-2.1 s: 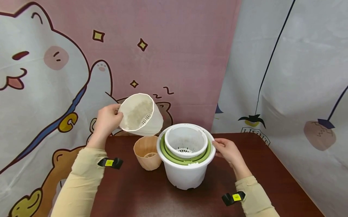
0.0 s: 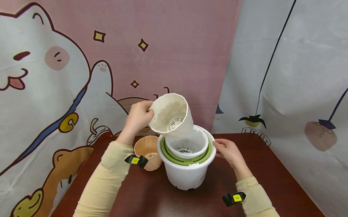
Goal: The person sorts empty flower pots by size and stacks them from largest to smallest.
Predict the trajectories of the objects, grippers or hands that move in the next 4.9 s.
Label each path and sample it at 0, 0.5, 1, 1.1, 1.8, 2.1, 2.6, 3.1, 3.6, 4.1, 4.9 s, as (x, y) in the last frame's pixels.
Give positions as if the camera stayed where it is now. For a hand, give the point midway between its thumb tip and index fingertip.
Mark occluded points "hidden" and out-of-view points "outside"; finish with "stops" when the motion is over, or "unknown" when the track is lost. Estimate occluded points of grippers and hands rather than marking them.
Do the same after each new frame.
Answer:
cream faceted flower pot: (171, 116) (176, 121) (180, 126) (180, 128) (184, 133) (185, 134) (186, 135) (188, 137) stops
left hand: (158, 109) (164, 112) (168, 117) (169, 118) (173, 124) (174, 125) (175, 126) (176, 127) (178, 127) (177, 126) (177, 125)

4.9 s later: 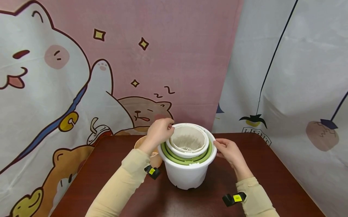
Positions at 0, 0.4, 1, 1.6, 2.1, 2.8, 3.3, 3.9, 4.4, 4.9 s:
left hand: (177, 124) (175, 125) (166, 125) (158, 128) (152, 131) (143, 135) (139, 138) (138, 141) (139, 143) (140, 146)

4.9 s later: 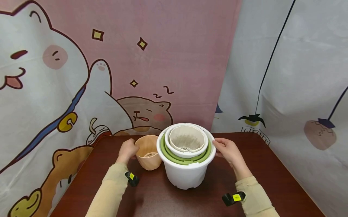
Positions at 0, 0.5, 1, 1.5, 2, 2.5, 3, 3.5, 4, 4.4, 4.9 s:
peach faceted flower pot: (148, 153) (148, 153) (148, 152) (145, 151) (141, 149) (138, 144) (136, 138) (136, 129) (139, 120) (143, 116) (149, 111)
left hand: (139, 146) (139, 146) (138, 148) (134, 150) (130, 149) (126, 144) (123, 138) (123, 129) (124, 120) (127, 115) (132, 110)

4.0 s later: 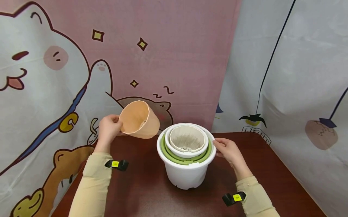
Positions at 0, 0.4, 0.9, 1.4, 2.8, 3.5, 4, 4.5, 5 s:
peach faceted flower pot: (139, 120) (143, 116) (148, 111) (155, 111) (176, 117) (182, 122) (184, 126) (186, 129) hidden
left hand: (125, 120) (127, 116) (132, 110) (139, 107) (162, 110) (169, 113) (172, 116) (174, 118) unknown

